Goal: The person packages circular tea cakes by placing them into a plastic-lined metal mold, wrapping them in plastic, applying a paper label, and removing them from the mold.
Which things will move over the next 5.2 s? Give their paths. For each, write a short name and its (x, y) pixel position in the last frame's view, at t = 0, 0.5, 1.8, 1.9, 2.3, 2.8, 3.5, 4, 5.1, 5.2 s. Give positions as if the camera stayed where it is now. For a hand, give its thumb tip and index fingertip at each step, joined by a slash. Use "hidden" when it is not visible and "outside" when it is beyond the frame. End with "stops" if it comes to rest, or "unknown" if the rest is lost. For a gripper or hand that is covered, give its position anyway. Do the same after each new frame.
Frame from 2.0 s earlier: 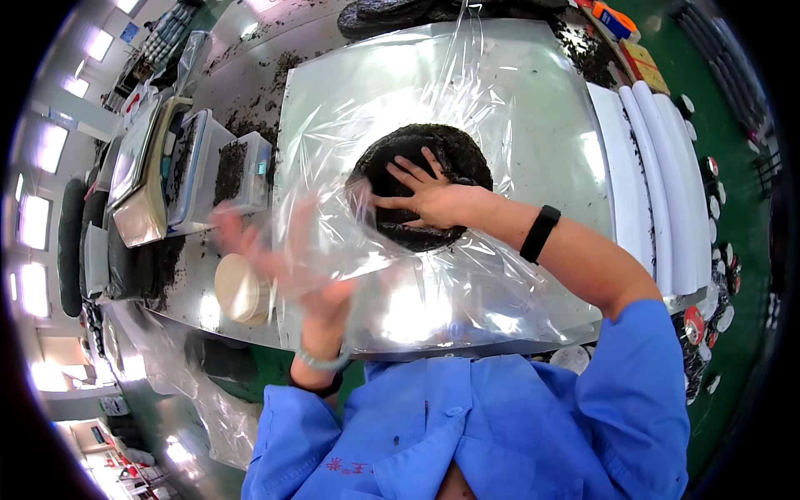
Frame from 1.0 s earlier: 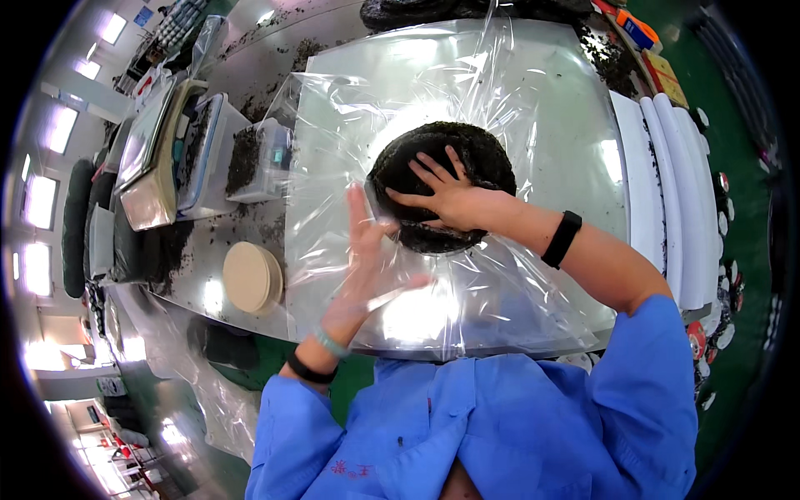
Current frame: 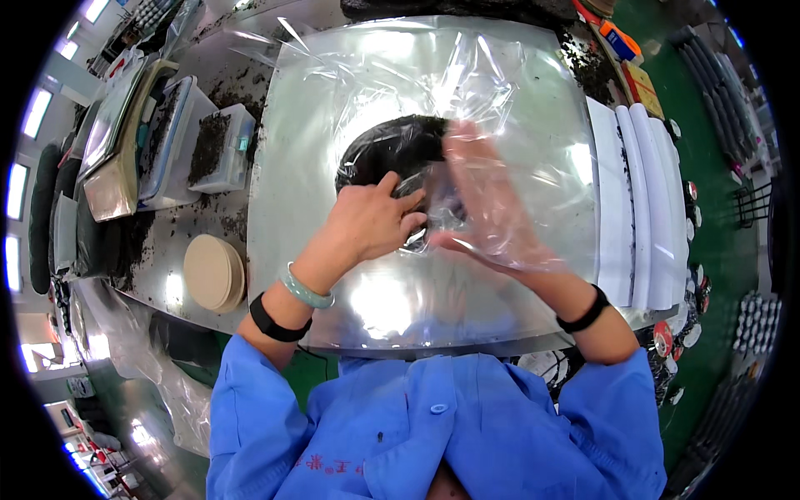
dark round tea cake: (406, 180) (410, 198) (414, 204) (418, 204) (417, 204) (385, 194) (375, 186) (378, 183) (367, 177) (367, 176)
clear plastic film sheet: (419, 156) (407, 156) (433, 198) (424, 212) (417, 205) (391, 194) (380, 185) (383, 182) (373, 177) (373, 176)
white label backing sheets: (660, 206) (660, 206) (660, 206) (660, 206) (660, 206) (660, 206) (656, 213) (655, 207) (630, 214) (634, 219)
left hand: (412, 215)/(419, 192) (419, 216)/(437, 163) (403, 190)/(415, 177) (403, 186)/(412, 173) (403, 206)/(407, 162) (380, 206)/(393, 182) (376, 199)/(380, 189) (379, 196)/(385, 188) (374, 190)/(368, 185) (372, 190)/(368, 184)
right hand: (437, 221)/(456, 157) (436, 187)/(455, 190) (421, 241)/(425, 169) (416, 238)/(419, 187) (420, 180)/(419, 164) (484, 208)/(479, 187) (660, 274)/(676, 280) (659, 271)/(676, 278) (670, 276)/(666, 263) (656, 270)/(657, 257)

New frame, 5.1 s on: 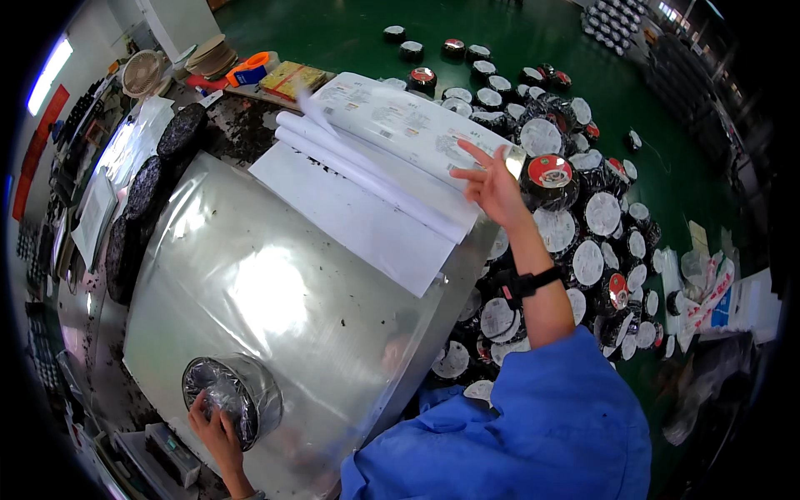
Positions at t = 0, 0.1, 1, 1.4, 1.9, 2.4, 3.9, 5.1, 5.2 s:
round metal mold: (232, 400) (232, 400) (232, 400) (232, 400) (232, 400) (232, 400) (187, 440) (252, 370) (253, 343)
dark round tea cake: (220, 403) (220, 401) (227, 394) (230, 392) (242, 386) (243, 386) (242, 375) hidden hidden
clear plastic film sheet: (222, 399) (222, 398) (229, 390) (231, 389) (243, 386) (243, 386) (244, 376) hidden hidden
white label backing sheets: (388, 169) (395, 165) (410, 139) (424, 124) (410, 117) stops
round printed paper label: hidden hidden hidden hidden (239, 316) (236, 393) (236, 372) hidden hidden
left hand: (221, 415)/(221, 411) (221, 415)/(221, 410) (223, 410)/(221, 407) (226, 409)/(218, 402) (240, 411)/(226, 397) (240, 415)/(225, 398) (192, 435)/(200, 425) (316, 496)/(309, 494) (304, 488)/(300, 485)
right hand: (463, 160)/(454, 153) (446, 178)/(439, 163) (465, 184)/(464, 161) (496, 142)/(498, 127) (283, 354)/(250, 323) (246, 417)/(218, 391) (216, 326)/(243, 310) (321, 383)/(306, 360) (322, 368)/(307, 344)

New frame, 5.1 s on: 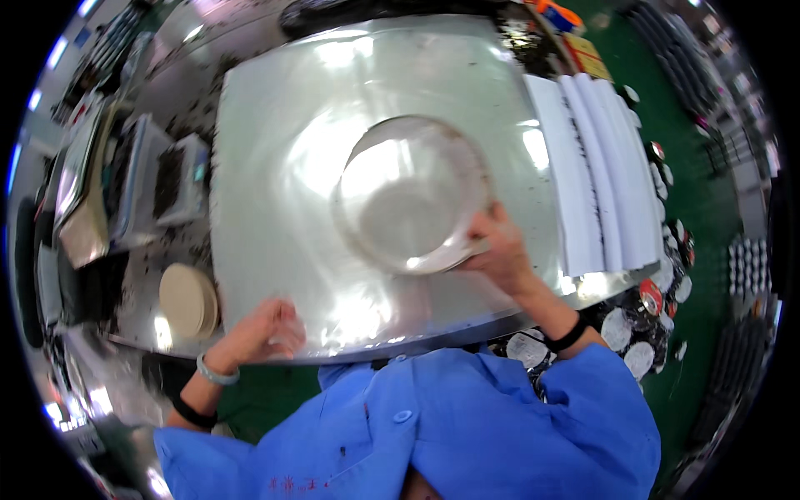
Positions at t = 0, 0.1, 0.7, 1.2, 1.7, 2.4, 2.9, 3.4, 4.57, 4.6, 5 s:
round metal mold: (412, 195) (439, 178) (363, 153) (349, 173) stops
clear plastic film sheet: (362, 206) (355, 208) (380, 197) (383, 187) (374, 185) (374, 185) (374, 185) (374, 185) (368, 192) stops
round beige card disc: hidden hidden hidden (183, 294) (183, 301) (177, 227) (366, 126) hidden hidden hidden hidden
dark round tea cake: hidden hidden hidden hidden outside (504, 148) (509, 116) (364, 130) (352, 176) (350, 178) (351, 194)
dark round tea cake: hidden hidden hidden hidden (338, 13) (498, 170) (500, 170) (500, 170) (500, 170) (500, 170) (507, 167)
left hand: (296, 348)/(294, 342) (293, 331)/(293, 326) (257, 256)/(252, 271) (296, 300)/(299, 305) (215, 334)/(189, 307) (148, 261)/(144, 244) (357, 164)/(368, 145) (354, 182)/(332, 108) (375, 208)/(398, 162) (374, 210)/(398, 163) (411, 303)/(426, 287)
right hand: (451, 263)/(471, 236) (463, 253)/(483, 225) (394, 216)/(407, 172) (481, 181)/(477, 142) (361, 24)/(365, 23) (507, 237)/(515, 217) (532, 150)/(528, 123) (403, 142)/(393, 77) (379, 306)/(362, 297) (376, 313)/(359, 306) (498, 219)/(496, 179)

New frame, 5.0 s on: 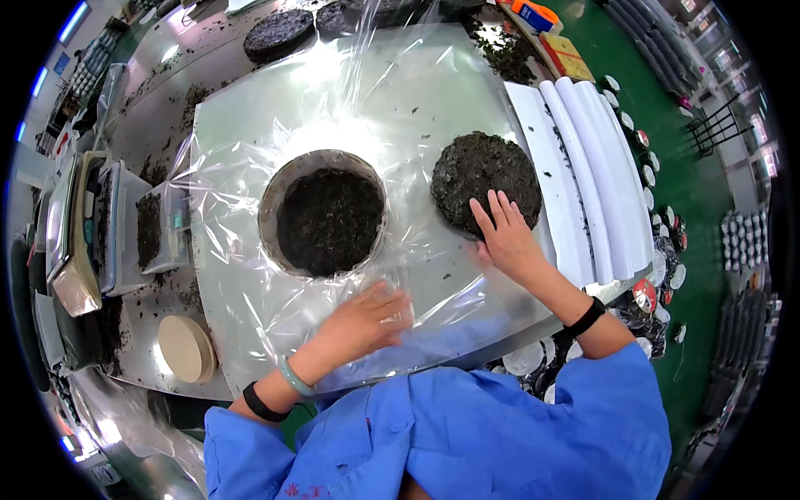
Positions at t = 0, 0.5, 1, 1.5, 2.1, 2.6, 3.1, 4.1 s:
clear plastic film sheet: (350, 222) (329, 232) (329, 232) (329, 232) (329, 232) (329, 232) (316, 245) (328, 185)
dark round tea cake: (486, 185) (362, 159) (284, 193) (319, 213) (327, 208) (317, 203) stops
left hand: (398, 336)/(411, 320) (285, 170)/(250, 114) (307, 181)/(219, 150) (298, 213)/(283, 176) (284, 211)/(278, 187) (206, 258)/(195, 253) (251, 295)/(246, 275) (334, 248)/(346, 233)
right hand: (480, 238)/(475, 199) (434, 137)/(428, 115) (305, 223)/(300, 186) (342, 201)/(323, 168) (309, 256)/(288, 201) (310, 261)/(282, 217) (311, 253)/(286, 210) (371, 248)/(368, 166)

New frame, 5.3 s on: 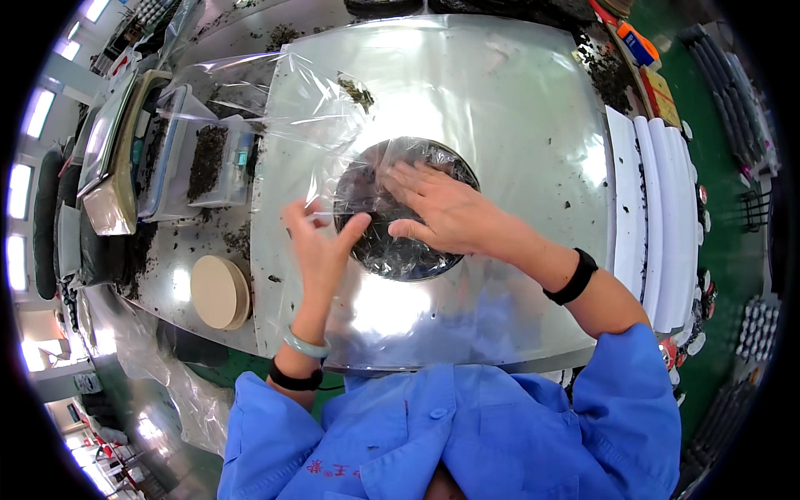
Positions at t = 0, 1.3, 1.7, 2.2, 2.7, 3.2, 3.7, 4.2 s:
round metal mold: (406, 210) (406, 210) (406, 210) (406, 210) (406, 210) (406, 210) (411, 209) (429, 210)
white label backing sheets: (675, 219) (694, 246) (679, 243) (653, 218) (678, 229) stops
clear plastic film sheet: (362, 169) (448, 212) (432, 206) (464, 211) (430, 214) (396, 213) (389, 217) (430, 248)
dark round tea cake: (406, 209) (454, 217) (433, 210) (461, 214) (437, 218) (390, 216) (387, 218) (430, 252)
round printed paper label: hidden hidden hidden (670, 210) (753, 248) (413, 199) (407, 210) (424, 214)
left hand: (364, 219)/(324, 185) (357, 209)/(398, 191) (359, 186)/(364, 169) (384, 228)/(387, 187) (398, 235)/(400, 195) (411, 237)/(419, 203) (360, 214)/(334, 186) (390, 157)/(393, 147)
right hand: (394, 229)/(389, 174) (676, 246)/(699, 232) (694, 251)/(682, 238) (661, 229)/(671, 221) (758, 251)/(755, 245) (451, 250)/(448, 195) (379, 256)/(357, 203) (404, 264)/(390, 216)

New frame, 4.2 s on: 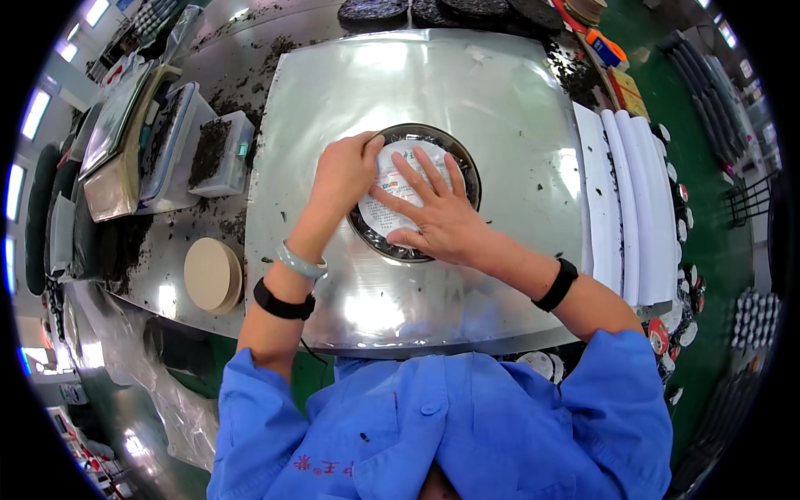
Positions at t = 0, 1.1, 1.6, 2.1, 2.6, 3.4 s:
round metal mold: (412, 192) (454, 169) (394, 223) (383, 231) (412, 137) (412, 137)
clear plastic film sheet: (412, 194) (711, 219) hidden hidden hidden hidden
dark round tea cake: (412, 194) (711, 219) hidden hidden hidden hidden
clear plastic film sheet: hidden (462, 189) (425, 197) (427, 193) (419, 187) (413, 178)
dark round tea cake: (476, 3) (476, 3) (476, 3) (476, 3) outside outside
left hand: (377, 143)/(380, 137) (375, 288)/(386, 227) (330, 303)/(327, 297) (314, 180)/(315, 196) (326, 274)/(327, 282) (231, 305)/(207, 278)
right hand: (390, 238)/(377, 194) (489, 220)/(504, 174) (446, 278)/(464, 252) (426, 278)/(432, 243) (477, 267)/(475, 218) (504, 29)/(507, 22)

